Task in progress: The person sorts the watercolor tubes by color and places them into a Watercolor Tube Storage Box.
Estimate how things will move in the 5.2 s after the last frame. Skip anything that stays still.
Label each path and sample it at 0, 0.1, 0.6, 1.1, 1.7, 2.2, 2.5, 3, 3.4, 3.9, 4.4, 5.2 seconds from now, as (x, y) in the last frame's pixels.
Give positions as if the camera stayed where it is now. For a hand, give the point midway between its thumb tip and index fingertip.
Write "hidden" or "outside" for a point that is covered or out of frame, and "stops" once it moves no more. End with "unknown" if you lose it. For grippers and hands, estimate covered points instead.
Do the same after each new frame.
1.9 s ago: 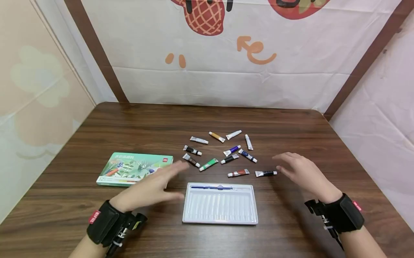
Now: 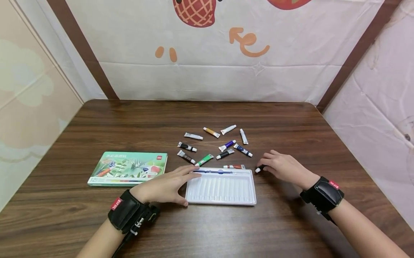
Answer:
black paint tube: (262, 168) (260, 169) (248, 187) stops
dark green paint tube: (225, 154) (225, 154) (225, 154) (225, 154) (225, 154) (225, 154) (225, 154) (228, 156) (228, 158) (229, 159) (240, 188) (242, 187)
right hand: (252, 168) (250, 169) (240, 185) (240, 190) (236, 196) (235, 188) (224, 160) (220, 157) (219, 157) (219, 158) (232, 188) (234, 195)

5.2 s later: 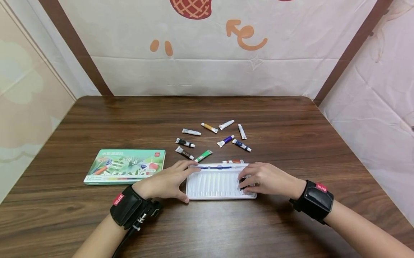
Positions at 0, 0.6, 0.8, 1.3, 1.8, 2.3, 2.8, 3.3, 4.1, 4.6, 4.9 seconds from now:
right hand: (233, 190) (233, 187) (233, 185) (237, 179) (243, 180) (242, 180) (232, 179) (232, 180) (235, 179) (232, 173) (202, 148)

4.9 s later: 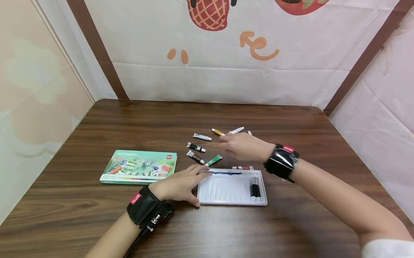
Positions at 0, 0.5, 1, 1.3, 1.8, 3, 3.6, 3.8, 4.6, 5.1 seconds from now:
black paint tube with silver patch: (196, 147) (197, 148) (231, 154) (246, 179) (247, 184) stops
right hand: (213, 153) (190, 152) (218, 156) (233, 176) (236, 186) (237, 191) (246, 181) stops

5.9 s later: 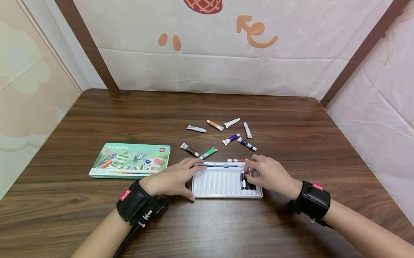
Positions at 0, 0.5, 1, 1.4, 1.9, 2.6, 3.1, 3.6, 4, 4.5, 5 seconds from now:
dark blue paint tube: (247, 144) (247, 144) (247, 144) (247, 144) (247, 144) (244, 143) (243, 142) (246, 148) (245, 149) (240, 184) (239, 183)
right hand: (238, 175) (237, 175) (232, 182) (232, 187) (232, 185) (235, 144) (238, 145) (236, 149) (235, 151) (231, 182) (230, 190)

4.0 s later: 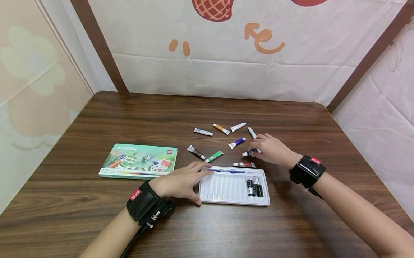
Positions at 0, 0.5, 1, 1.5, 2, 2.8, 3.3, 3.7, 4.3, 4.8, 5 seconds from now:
dark blue paint tube: (251, 153) (247, 188) stops
purple paint tube: (237, 143) (237, 143) (237, 143) (237, 143) (237, 143) (237, 143) (240, 144) (245, 152) (240, 183) (241, 186) (241, 187)
right hand: (241, 154) (237, 185) (236, 193) (235, 194) (235, 194) (235, 168) (234, 150) (235, 154) (228, 179) (230, 189) (230, 193)

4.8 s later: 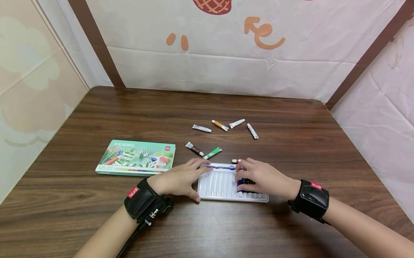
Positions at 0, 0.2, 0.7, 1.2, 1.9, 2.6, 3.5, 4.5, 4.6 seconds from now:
red-orange paint tube: (241, 161) (241, 161) (241, 161) (241, 161) (241, 154) (235, 156) (235, 184) stops
right hand: (228, 186) (229, 190) (229, 190) (231, 169) (233, 155) (229, 158) (226, 191) stops

